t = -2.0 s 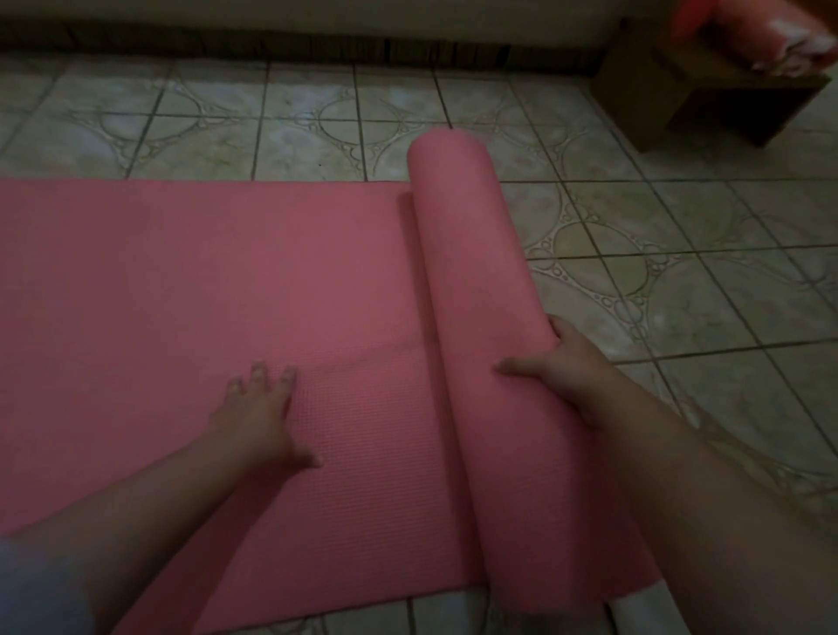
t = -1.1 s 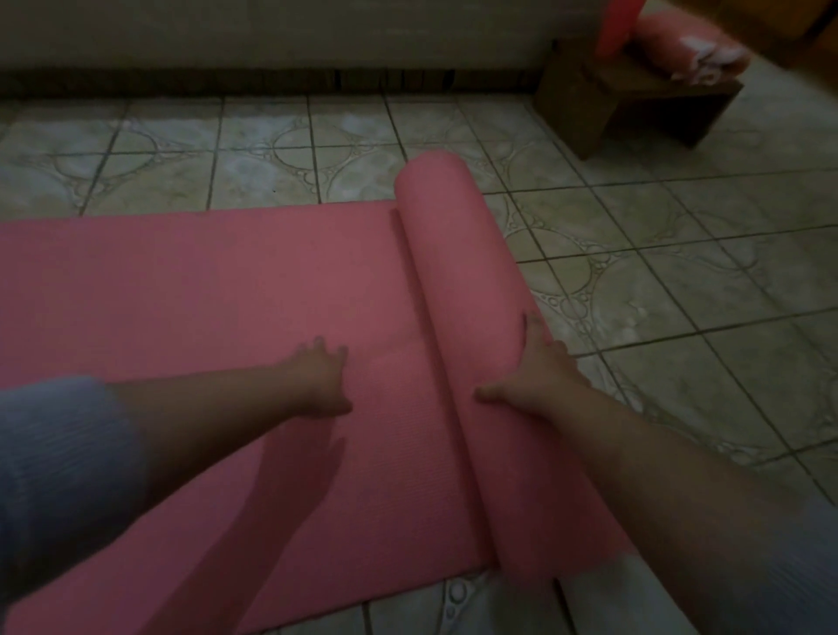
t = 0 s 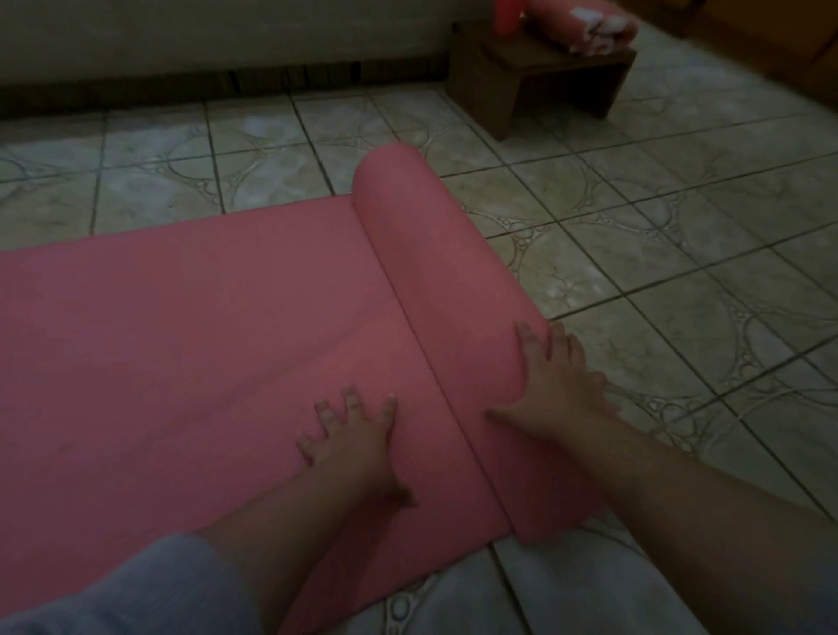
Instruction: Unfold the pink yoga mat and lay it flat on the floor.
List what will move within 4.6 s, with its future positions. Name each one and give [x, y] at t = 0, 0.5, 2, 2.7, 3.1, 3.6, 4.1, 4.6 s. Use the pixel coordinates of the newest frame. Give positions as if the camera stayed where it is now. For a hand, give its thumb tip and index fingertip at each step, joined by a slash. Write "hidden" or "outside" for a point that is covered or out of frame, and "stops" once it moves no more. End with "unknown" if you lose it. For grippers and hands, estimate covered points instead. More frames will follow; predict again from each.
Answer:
pink yoga mat: [281, 373] [284, 366] [295, 366] [165, 421] [108, 432] [138, 420] [182, 415] [191, 417]
left hand: [417, 500]/[391, 390] [417, 500]/[391, 389] [415, 499]/[392, 389] [42, 497]/outside [100, 552]/[40, 463] [121, 543]/[54, 459] [209, 514]/[151, 435] [176, 512]/[118, 443]
right hand: [484, 408]/[525, 315] [508, 402]/[548, 306] [547, 337]/[554, 288] [203, 429]/[230, 353] [157, 524]/[212, 410] [206, 512]/[247, 401] [295, 473]/[330, 373] [294, 439]/[349, 363]

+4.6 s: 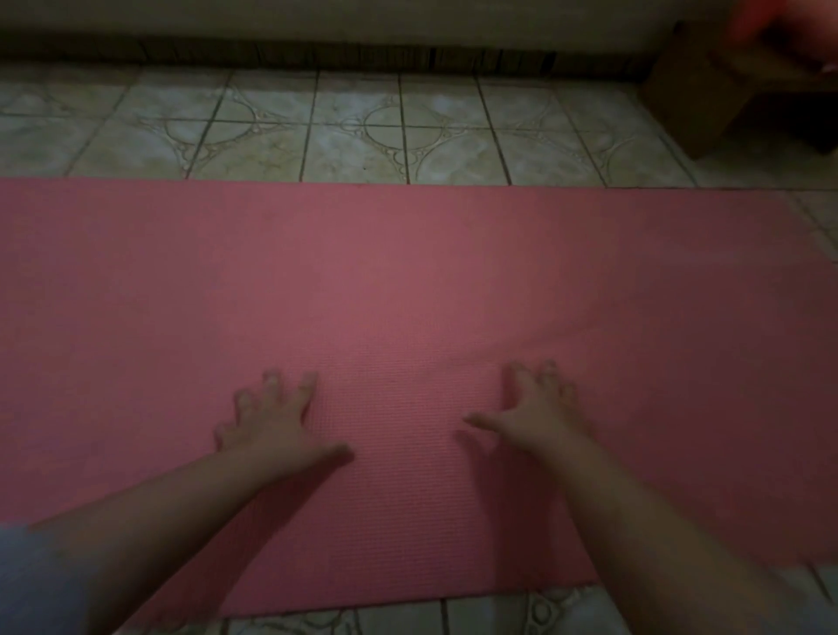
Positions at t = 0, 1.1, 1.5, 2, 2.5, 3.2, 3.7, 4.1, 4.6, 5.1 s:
pink yoga mat: [373, 367] [376, 368] [381, 373] [386, 377] [375, 368] [380, 360] [375, 363] [378, 364] [393, 365] [402, 362]
left hand: [355, 447]/[311, 370] [337, 452]/[289, 369] [334, 491]/[298, 390] [349, 479]/[310, 384] [329, 447]/[290, 359] [337, 429]/[296, 346] [318, 429]/[278, 344] [357, 434]/[316, 358] [396, 458]/[363, 361] [403, 426]/[370, 357]
right hand: [461, 416]/[513, 357] [472, 444]/[512, 362] [488, 456]/[535, 374] [512, 440]/[559, 374] [456, 424]/[491, 353] [439, 431]/[482, 356] [420, 435]/[463, 356] [456, 425]/[497, 356] [477, 428]/[512, 361] [501, 438]/[526, 384]

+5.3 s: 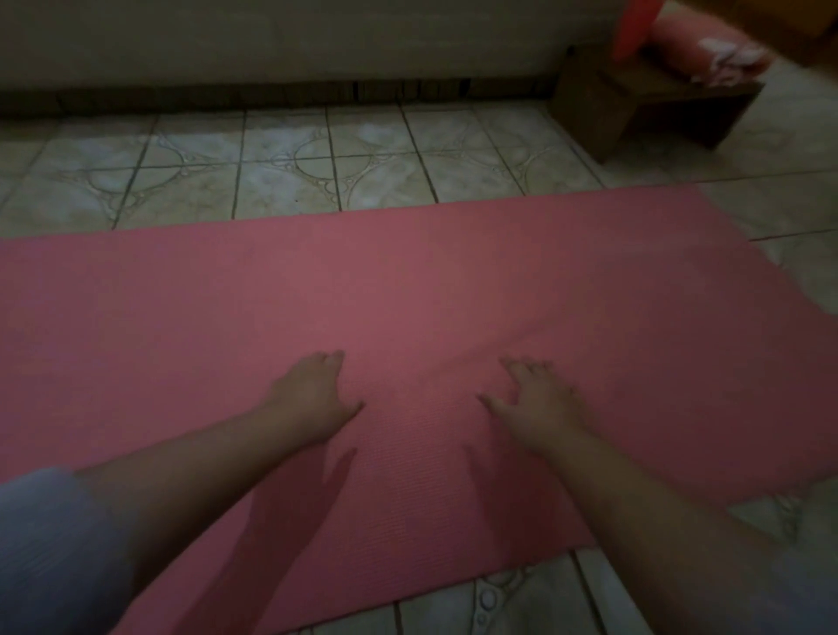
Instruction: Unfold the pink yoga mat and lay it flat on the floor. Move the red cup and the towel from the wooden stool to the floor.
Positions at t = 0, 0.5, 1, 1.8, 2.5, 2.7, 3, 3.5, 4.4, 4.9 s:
left hand: [366, 394]/[339, 342] [666, 90]/[568, 13] unknown
right hand: [479, 388]/[503, 350] outside unknown

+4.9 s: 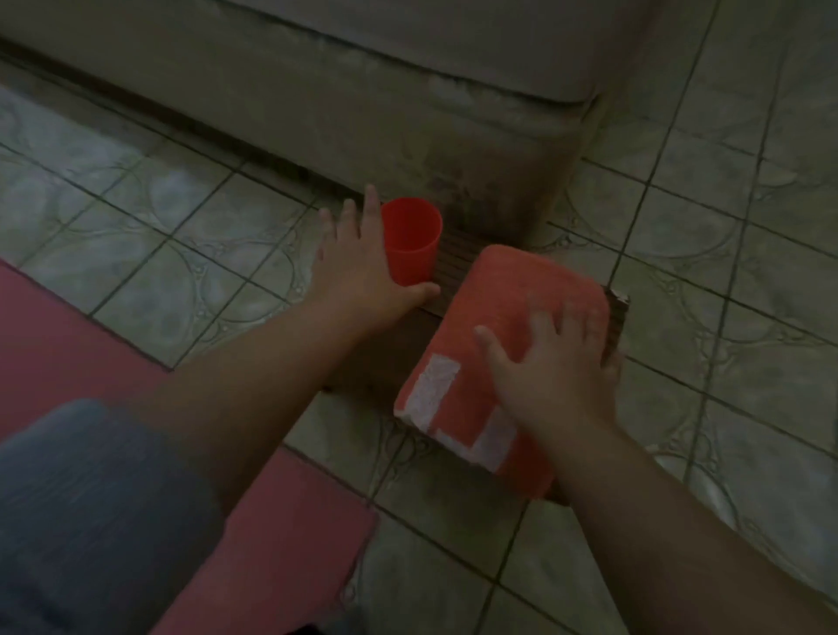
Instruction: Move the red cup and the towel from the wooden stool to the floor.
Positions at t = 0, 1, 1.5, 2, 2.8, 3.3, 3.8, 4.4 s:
red plastic cup: [411, 240] [399, 257] [288, 209] [182, 257] [173, 279] stops
folded orange towel: [501, 360] [465, 358] [395, 328] [367, 315] [357, 314] [363, 317] [368, 317] [368, 307]
left hand: [439, 282]/[364, 180] [424, 280]/[377, 210] [315, 226]/[254, 158] [203, 261]/[143, 219] [179, 251]/[99, 235] [330, 270]/[337, 268] [346, 295]/[343, 278] [327, 303]/[336, 289]
right hand: [482, 323]/[536, 290] [472, 320]/[573, 298] [411, 293]/[489, 258] [334, 299]/[381, 246] [332, 300]/[378, 244] [378, 283]/[465, 257] [400, 291]/[466, 266] [395, 302]/[443, 278]

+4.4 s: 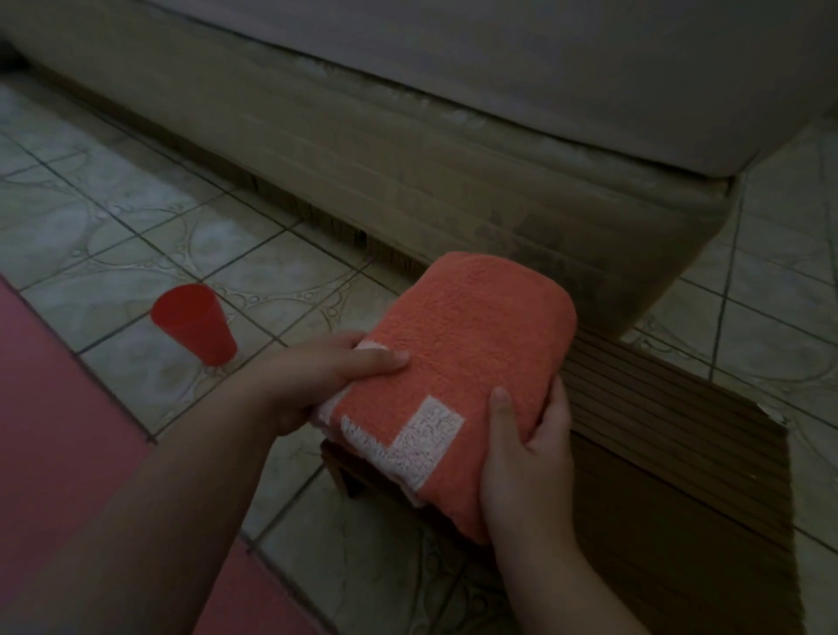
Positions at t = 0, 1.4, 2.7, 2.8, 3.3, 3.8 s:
folded orange towel: [454, 380] [263, 363] [284, 386] [281, 387] [279, 382] [278, 390]
left hand: [407, 364]/[405, 353] [220, 385]/[255, 282] [263, 387]/[253, 341] [266, 398]/[255, 349] [282, 419]/[273, 357] [218, 368]/[189, 327]
right hand: [501, 377]/[557, 355] [252, 398]/[322, 367] [245, 430]/[319, 367] [239, 418]/[323, 364] [234, 369]/[297, 328] [337, 309]/[371, 267]

